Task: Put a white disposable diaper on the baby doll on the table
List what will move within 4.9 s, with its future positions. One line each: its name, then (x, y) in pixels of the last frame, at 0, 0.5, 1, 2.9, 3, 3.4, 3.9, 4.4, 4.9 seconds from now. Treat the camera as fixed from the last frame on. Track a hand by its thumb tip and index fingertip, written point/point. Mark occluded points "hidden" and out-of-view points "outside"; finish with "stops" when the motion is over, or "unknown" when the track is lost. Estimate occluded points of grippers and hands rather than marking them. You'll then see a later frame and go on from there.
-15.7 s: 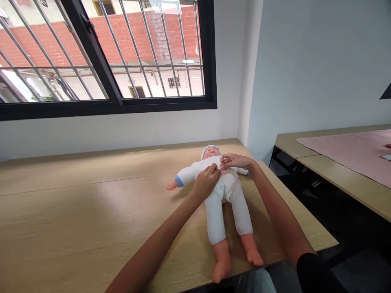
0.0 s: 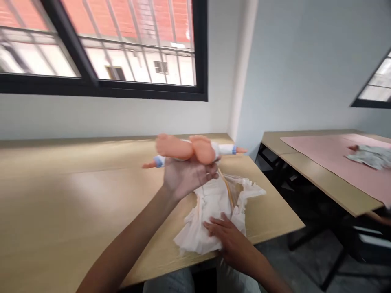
baby doll in white outfit: (192, 155) (184, 149) (179, 141) (197, 180) (197, 177) (199, 176) (197, 176) stops
white disposable diaper: (214, 208) (195, 211) (191, 215) (198, 212) stops
left hand: (186, 144)/(209, 145) (167, 136)/(190, 143) (151, 128)/(179, 132) (185, 246)/(173, 216) (186, 243)/(170, 212) unknown
right hand: (222, 246)/(204, 229) (209, 247)/(187, 232) (212, 253)/(191, 237) (212, 272)/(205, 263) (204, 265)/(197, 254) (196, 245)/(196, 234) (206, 252)/(207, 225) (211, 242)/(206, 234) (222, 227)/(210, 224)

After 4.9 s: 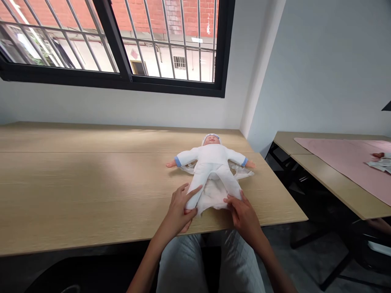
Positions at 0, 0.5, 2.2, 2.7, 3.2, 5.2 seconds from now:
white disposable diaper: (213, 194) (217, 188) (216, 170) (215, 169) (214, 169) (210, 168)
left hand: (192, 207)/(200, 189) (203, 192)/(210, 191) unknown
right hand: (233, 206)/(223, 202) (235, 186)/(230, 188) (227, 152)/(227, 154) (226, 152)/(226, 154) (234, 155)/(235, 164) (231, 169)/(233, 171)

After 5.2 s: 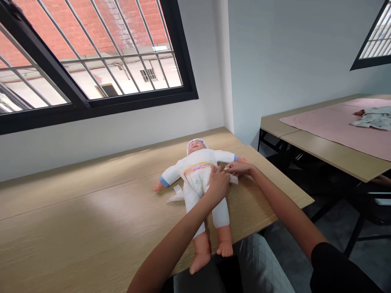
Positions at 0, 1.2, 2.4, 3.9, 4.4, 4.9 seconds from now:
left hand: (228, 180)/(231, 180) (227, 166)/(225, 168) (224, 166)/(226, 169) (221, 183)/(226, 177) (226, 173)/(225, 171) (230, 174)/(222, 171)
right hand: (223, 173)/(227, 174) (232, 174)/(228, 167) (233, 173)/(227, 166) unknown

